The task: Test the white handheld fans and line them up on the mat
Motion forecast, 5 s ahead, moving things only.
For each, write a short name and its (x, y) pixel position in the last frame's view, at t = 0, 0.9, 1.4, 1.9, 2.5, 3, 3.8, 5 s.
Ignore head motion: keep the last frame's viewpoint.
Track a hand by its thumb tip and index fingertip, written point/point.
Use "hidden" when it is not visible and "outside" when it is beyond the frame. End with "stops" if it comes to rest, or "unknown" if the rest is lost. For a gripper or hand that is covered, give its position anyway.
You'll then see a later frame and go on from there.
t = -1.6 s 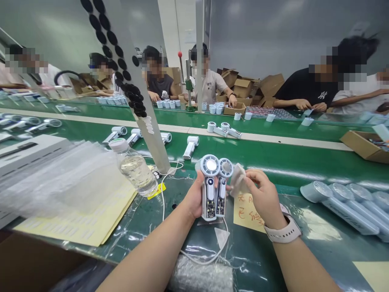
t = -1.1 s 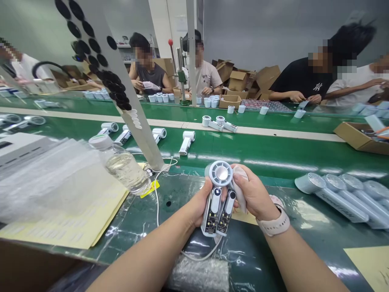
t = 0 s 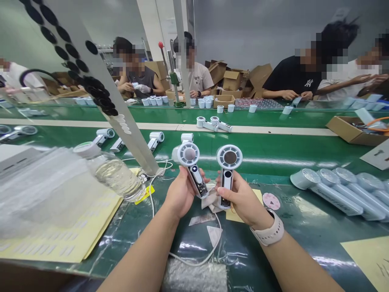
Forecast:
white handheld fan: (192, 168) (200, 174) (197, 173) (201, 175) (201, 178) (191, 183) (203, 193) (202, 193)
white handheld fan: (228, 173) (227, 173) (228, 177) (229, 176) (228, 176) (211, 183) (223, 202) (222, 203)
white wiping cloth: (211, 197) (211, 197) (211, 197) (211, 197) (211, 197) (211, 197) (247, 186) (246, 184)
left hand: (189, 163)/(200, 169) (213, 188)/(208, 171) (207, 180)/(204, 170) (210, 182)/(209, 170) (197, 177)/(207, 178) (179, 167)/(202, 179) (194, 173)/(213, 199) (193, 174)/(211, 201)
right hand: (216, 188)/(218, 176) (220, 185)/(222, 178) (222, 181)/(222, 178) (223, 180)/(223, 176) (222, 180)/(220, 168) (221, 181)/(216, 185) (242, 181)/(227, 166) (243, 181)/(223, 163)

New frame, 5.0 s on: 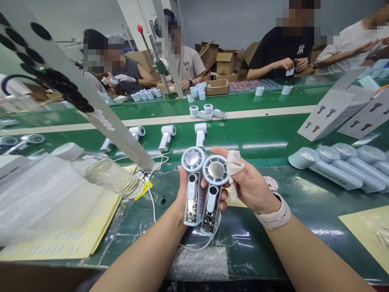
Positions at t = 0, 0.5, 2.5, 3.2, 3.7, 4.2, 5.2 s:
white handheld fan: (193, 184) (194, 184) (187, 181) (188, 170) (189, 175) (191, 171) (202, 172)
white handheld fan: (213, 191) (213, 192) (207, 188) (218, 173) (226, 178) (229, 171) (231, 170)
white wiping cloth: (234, 170) (232, 171) hidden hidden (229, 179) stops
left hand: (181, 166)/(203, 190) (184, 163)/(206, 188) (174, 162)/(197, 188) (180, 171)/(192, 161) (187, 177)/(197, 165) (189, 169)/(194, 157) (197, 174)/(204, 163)

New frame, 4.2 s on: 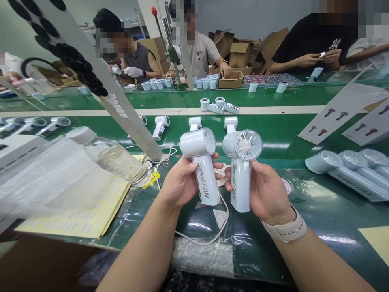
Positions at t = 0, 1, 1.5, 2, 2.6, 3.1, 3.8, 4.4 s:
white handheld fan: (203, 165) (214, 167) (212, 198) (175, 168) (205, 174) (215, 160) (300, 176) (300, 176)
white handheld fan: (241, 168) (243, 168) (255, 192) (338, 180) (229, 175) (239, 163) (326, 177) (326, 177)
white handheld fan: (231, 124) (231, 124) (231, 124) (231, 124) (231, 124) (231, 124) (231, 124) (202, 127)
white handheld fan: (194, 124) (194, 124) (194, 124) (194, 124) (194, 124) (194, 124) (194, 124) (174, 135)
left hand: (202, 162)/(207, 151) (211, 169)/(216, 158) (217, 182)/(228, 174) (191, 173)/(190, 163) (194, 158)/(216, 161) unknown
right hand: (249, 158)/(237, 158) (248, 158)/(238, 145) (232, 202)/(237, 166) (303, 177)/(298, 177) (224, 167)/(228, 156) (226, 181)/(246, 143) (262, 152)/(265, 145) (205, 142)/(210, 141)

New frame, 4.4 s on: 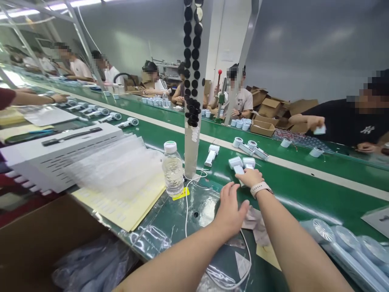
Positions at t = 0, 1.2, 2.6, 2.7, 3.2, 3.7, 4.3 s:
white handheld fan: (249, 165) (252, 195) (249, 191) (250, 191) (319, 214) (319, 215) (311, 215)
white handheld fan: (237, 167) (231, 189) (228, 184) (229, 184) (251, 191) (265, 199) (259, 197)
white charging cable: (230, 286) outside outside (238, 291) (239, 279) stops
left hand: (247, 202)/(242, 188) (219, 175)/(234, 187) (221, 173)/(234, 184) (223, 173)/(234, 183) (250, 191)/(248, 187) (267, 219)/(262, 202) (261, 209)/(254, 196)
right hand: (236, 175)/(240, 176) (233, 224)/(236, 235) (252, 215)/(248, 227) (253, 215)/(249, 226) (267, 212)/(266, 204) (270, 212)/(268, 208) (268, 213)/(265, 207)

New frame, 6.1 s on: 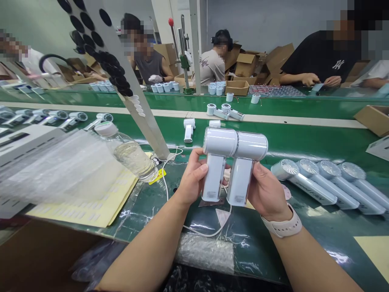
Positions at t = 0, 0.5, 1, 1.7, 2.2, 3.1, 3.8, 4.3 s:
white handheld fan: (244, 166) (251, 170) (253, 167) (249, 168) (258, 170) (318, 188) (272, 155) (328, 178)
white handheld fan: (216, 162) (217, 167) (220, 164) (223, 164) (224, 175) (189, 164) (201, 157) (190, 165)
left hand: (209, 166)/(208, 155) (227, 178)/(226, 169) (218, 164)/(222, 157) (217, 163)/(212, 162) (229, 183)/(226, 161) (214, 172)/(205, 162) (210, 156)/(210, 152) (221, 179)/(214, 156)
right hand: (252, 159)/(237, 159) (256, 158)/(245, 171) (265, 160)/(254, 157) (250, 159)/(244, 154) (236, 182)/(248, 154) (283, 188)/(278, 185) (257, 163)/(270, 163) (265, 175)/(268, 168)

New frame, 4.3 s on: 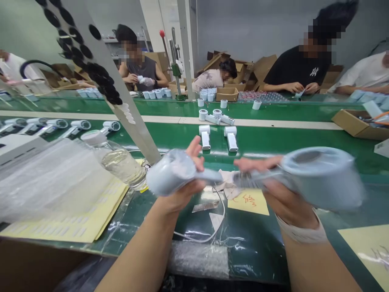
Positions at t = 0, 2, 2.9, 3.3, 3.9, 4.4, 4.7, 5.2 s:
white handheld fan: (304, 177) outside hidden hidden hidden hidden hidden hidden
white handheld fan: (179, 173) outside (366, 186) (366, 186) (366, 186) hidden hidden hidden
white handheld fan: (231, 138) (231, 138) (200, 131) (121, 183) hidden (149, 165) (164, 158) (165, 159)
white handheld fan: (205, 136) (205, 136) (183, 135) hidden (161, 165) (159, 167) (165, 164) (164, 164)
white charging cable: (202, 241) (202, 241) (202, 241) (202, 241) (207, 241) (202, 254) (198, 258) (202, 260)
left hand: (210, 184)/(204, 162) (217, 175)/(213, 165) (214, 181)/(212, 173) (200, 158)/(209, 165) (173, 152)/(194, 158) (166, 156)/(191, 164) (170, 160)/(192, 167) (163, 157)/(188, 166)
right hand: (251, 178)/(254, 171) outside (217, 146)/(220, 145) (208, 190)/(208, 183) (213, 190)/(216, 190) (198, 194)/(206, 202) (201, 189)/(205, 201) (197, 193)/(197, 203)

